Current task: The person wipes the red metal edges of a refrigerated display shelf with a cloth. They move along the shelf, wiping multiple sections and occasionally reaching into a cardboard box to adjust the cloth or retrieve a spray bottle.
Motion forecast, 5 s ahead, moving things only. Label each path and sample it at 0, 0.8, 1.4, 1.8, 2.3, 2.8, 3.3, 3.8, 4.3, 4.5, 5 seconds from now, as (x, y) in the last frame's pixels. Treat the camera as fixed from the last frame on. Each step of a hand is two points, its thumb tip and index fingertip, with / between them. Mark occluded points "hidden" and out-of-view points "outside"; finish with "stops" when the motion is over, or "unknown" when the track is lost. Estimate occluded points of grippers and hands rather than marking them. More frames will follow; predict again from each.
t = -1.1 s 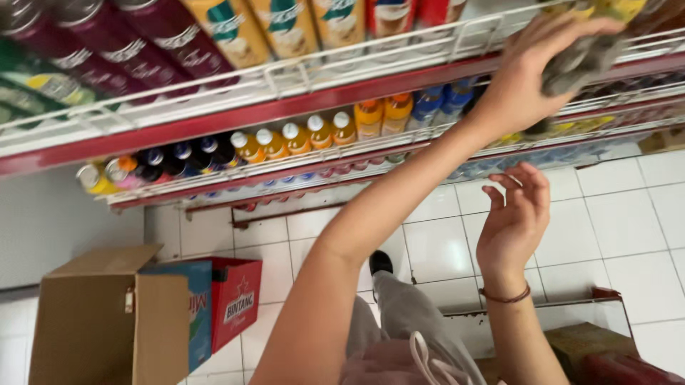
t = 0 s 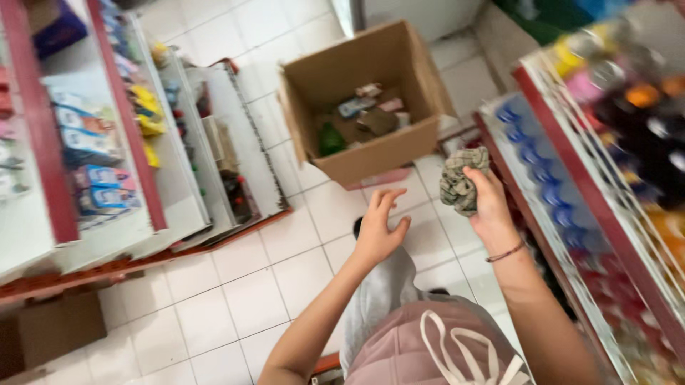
checkered cloth: (461, 180) (387, 101) (389, 115) (397, 110) (398, 112) (384, 105) (388, 81) (373, 65) (323, 81) (281, 134) (251, 279)
green spray bottle: (331, 139) (331, 139) (331, 139) (331, 139) (331, 139) (331, 139) (336, 129) (356, 109) (334, 123) (321, 166) (315, 319)
plain brown rag: (378, 121) (378, 121) (378, 121) (378, 121) (378, 121) (372, 90) (377, 69) (375, 46) (308, 78) (272, 123) (233, 263)
black handled tool: hidden (364, 157) (364, 157) (356, 157) (357, 157) (379, 130) (401, 130) stops
left hand: (407, 221)/(404, 193) (338, 147)/(336, 137) (356, 145)/(352, 146) (359, 146)/(360, 151) (360, 147)/(355, 150) (376, 127)/(374, 126) (353, 126)/(328, 127) (352, 104)/(332, 120) (360, 117)/(308, 132) (349, 160)/(294, 182) (333, 337)/(279, 338)
right hand: (468, 168)/(461, 160) (382, 96)/(387, 92) (386, 116)/(390, 109) (403, 126)/(396, 119) (397, 131)/(380, 139) (390, 96)/(385, 90) (396, 73)/(391, 64) (381, 57)/(380, 51) (327, 89)/(322, 81) (298, 130)/(290, 124) (272, 274)/(262, 265)

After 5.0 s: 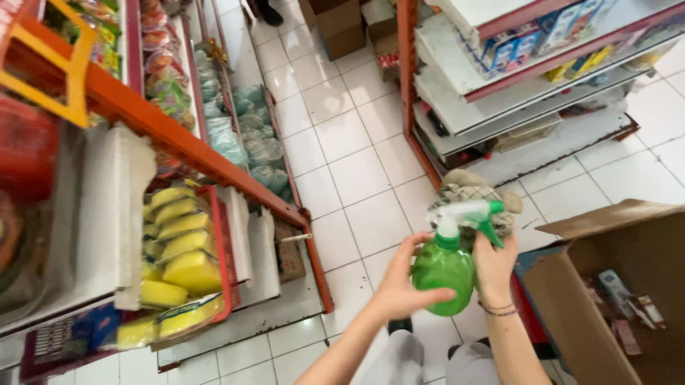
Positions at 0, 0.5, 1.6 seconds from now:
checkered cloth: (471, 203) (468, 188) outside
green spray bottle: (444, 269) (401, 225) outside
plain brown rag: (478, 183) (478, 165) outside
left hand: (449, 294)/(430, 237) (399, 251)/(383, 202) outside/(673, 237)
right hand: (479, 224)/(484, 212) (478, 199)/(485, 183) outside

